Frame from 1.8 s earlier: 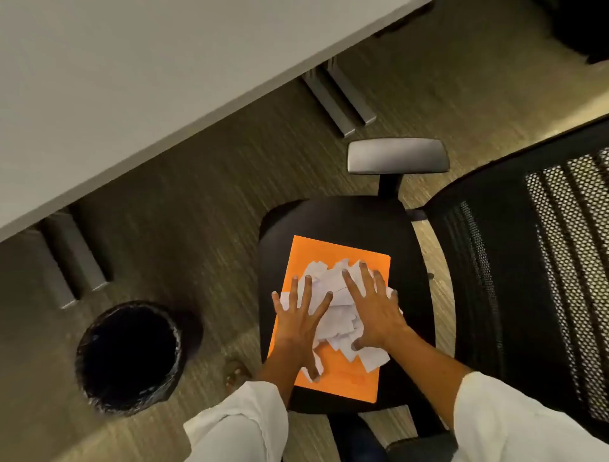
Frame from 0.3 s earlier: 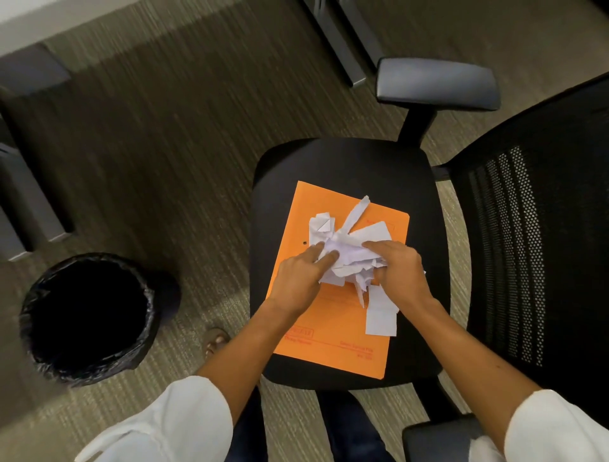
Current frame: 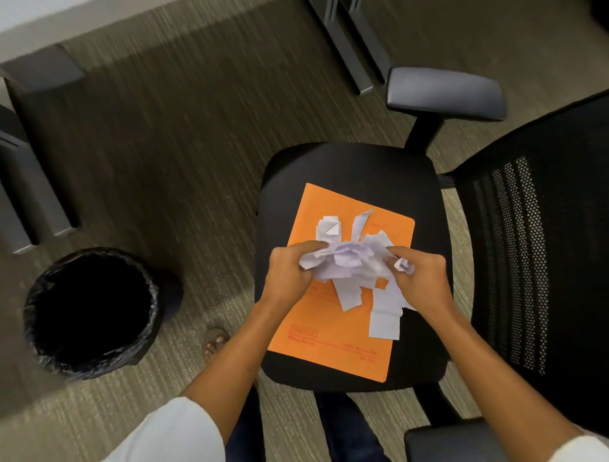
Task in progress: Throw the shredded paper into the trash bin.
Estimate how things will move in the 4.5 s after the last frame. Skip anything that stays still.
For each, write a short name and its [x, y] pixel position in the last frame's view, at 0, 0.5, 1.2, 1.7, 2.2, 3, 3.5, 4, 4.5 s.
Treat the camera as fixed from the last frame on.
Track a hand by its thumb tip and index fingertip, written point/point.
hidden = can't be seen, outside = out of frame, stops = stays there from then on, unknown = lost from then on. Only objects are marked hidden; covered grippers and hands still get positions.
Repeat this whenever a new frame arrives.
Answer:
bunch of torn white paper: [343, 260] [278, 249] [103, 277] [96, 305] [130, 293] stops
few white paper scraps: [402, 264] [380, 246] [94, 274] [56, 314] hidden hidden hidden hidden hidden
stack of torn white paper: hidden [348, 268] [348, 268] [348, 268] [348, 268] [348, 268] [362, 270] [372, 276] [373, 279]
left hand: [315, 256]/[325, 245] [276, 267]/[274, 253] [67, 301]/[68, 290] [10, 332]/[48, 331] [73, 310]/[92, 316] [312, 290]/[308, 225] [339, 296]/[360, 238] [340, 279]/[353, 246] [331, 268]/[334, 257]
right hand: [389, 260]/[383, 255] [373, 257]/[375, 250] [95, 283]/[96, 273] [11, 315]/[71, 298] [104, 278]/[157, 272] [347, 279]/[382, 235] [366, 324]/[396, 265] [407, 302]/[408, 314] [400, 291]/[412, 274]

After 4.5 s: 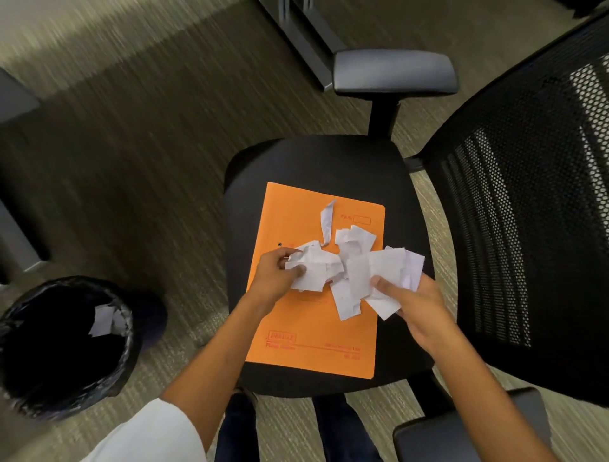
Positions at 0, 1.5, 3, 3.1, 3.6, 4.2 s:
stack of torn white paper: [347, 271] [299, 270] [177, 279] [154, 285] [70, 341] [109, 319]
left hand: [303, 266]/[305, 254] [280, 264]/[278, 260] [111, 305]/[109, 287] [82, 310]/[81, 294] outside [93, 357]/[92, 357]
right hand: [372, 280]/[383, 261] [327, 264]/[348, 233] [79, 334]/[127, 239] [57, 313]/[113, 238] outside/[29, 271] [103, 295]/[151, 252]

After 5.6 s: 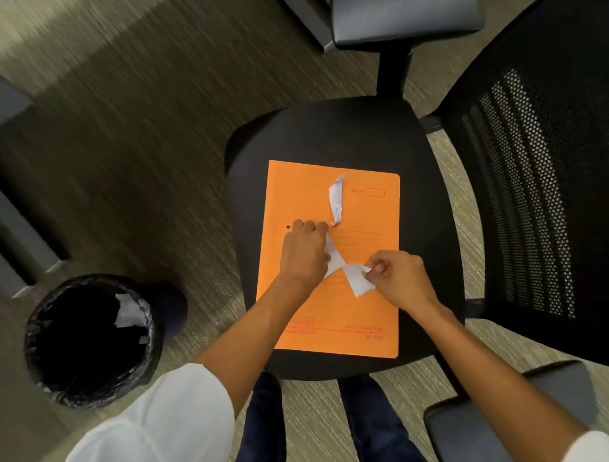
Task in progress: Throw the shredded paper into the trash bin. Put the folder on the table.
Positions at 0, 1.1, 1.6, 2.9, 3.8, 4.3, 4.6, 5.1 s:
orange folder: [330, 259] [330, 259] [330, 259] [330, 259] [330, 259] [331, 260] [320, 248] [224, 225]
small white paper pieces: [344, 269] [257, 251] [180, 273] [43, 349] hidden hidden hidden hidden
narrow white paper strip: [336, 199] [282, 229] hidden hidden hidden hidden hidden hidden
left hand: [324, 252]/[322, 230] [266, 242]/[273, 244] [187, 266]/[186, 260] outside/[48, 363] [179, 259]/[179, 265] [279, 276]/[270, 269] [257, 273]/[257, 266] [144, 274]/[138, 265]
right hand: [366, 273]/[367, 271] [275, 256]/[281, 254] unknown

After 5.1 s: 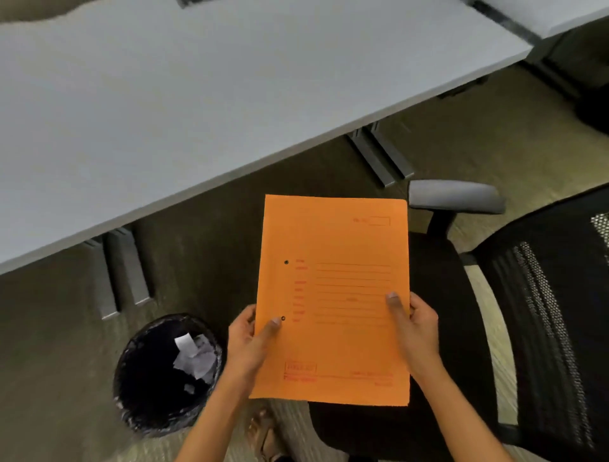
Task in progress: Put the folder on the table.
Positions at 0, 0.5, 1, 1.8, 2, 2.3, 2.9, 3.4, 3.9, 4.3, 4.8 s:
orange folder: [334, 298] [243, 259] [105, 197] [49, 102] [43, 88] [29, 57] outside outside outside outside outside
left hand: [278, 318]/[274, 311] [134, 317]/[128, 303] outside outside outside outside outside outside outside outside outside
right hand: [390, 292]/[384, 290] [307, 248]/[306, 242] [152, 164]/[208, 119] [132, 42]/outside [106, 15]/outside outside outside outside outside outside outside

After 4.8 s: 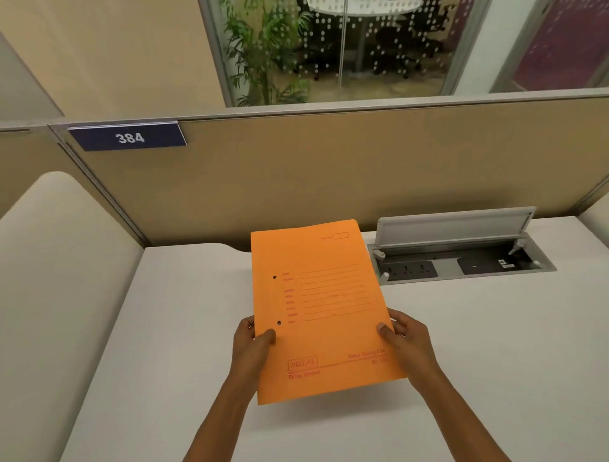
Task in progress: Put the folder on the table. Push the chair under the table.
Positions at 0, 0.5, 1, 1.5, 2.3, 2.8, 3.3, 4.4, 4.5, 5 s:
orange folder: [322, 308] [330, 294] [328, 287] stops
left hand: [271, 338]/[266, 320] [283, 318]/[277, 303] [295, 325]/[289, 297] [314, 336]/[297, 301] [309, 334]/[293, 299] [334, 346]/[322, 328] outside/[438, 459] unknown
right hand: [380, 324]/[381, 309] [374, 306]/[375, 296] [369, 303]/[376, 291] [342, 322]/[352, 297] [350, 324]/[359, 297] [390, 359]/[398, 323] outside unknown

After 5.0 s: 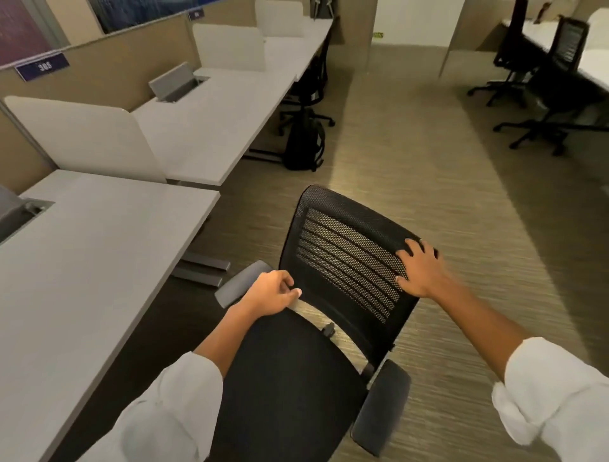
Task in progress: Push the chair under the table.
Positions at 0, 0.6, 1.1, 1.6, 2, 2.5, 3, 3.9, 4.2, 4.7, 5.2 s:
black mesh office chair: [324, 324] [338, 317] [357, 311] [362, 346] [363, 364] [371, 372] [362, 368] [267, 377] [245, 371] [230, 353] [225, 341]
left hand: [298, 291]/[290, 287] [337, 268]/[322, 265] [408, 238]/[360, 233] [467, 318]/[408, 291] [471, 395]/[405, 345] [462, 458]/[401, 412] [453, 420]/[388, 422] [306, 403]/[253, 416] [278, 397]/[234, 412] [261, 369]/[227, 391] [252, 359]/[219, 380]
right hand: [397, 281]/[400, 253] [407, 258]/[406, 248] [442, 270]/[427, 263] [450, 268]/[407, 245] [449, 326]/[412, 313] [476, 389]/[425, 355] [459, 381]/[427, 345] [319, 344]/[292, 320] [290, 340]/[270, 315] [270, 317]/[253, 300] [263, 307]/[246, 294]

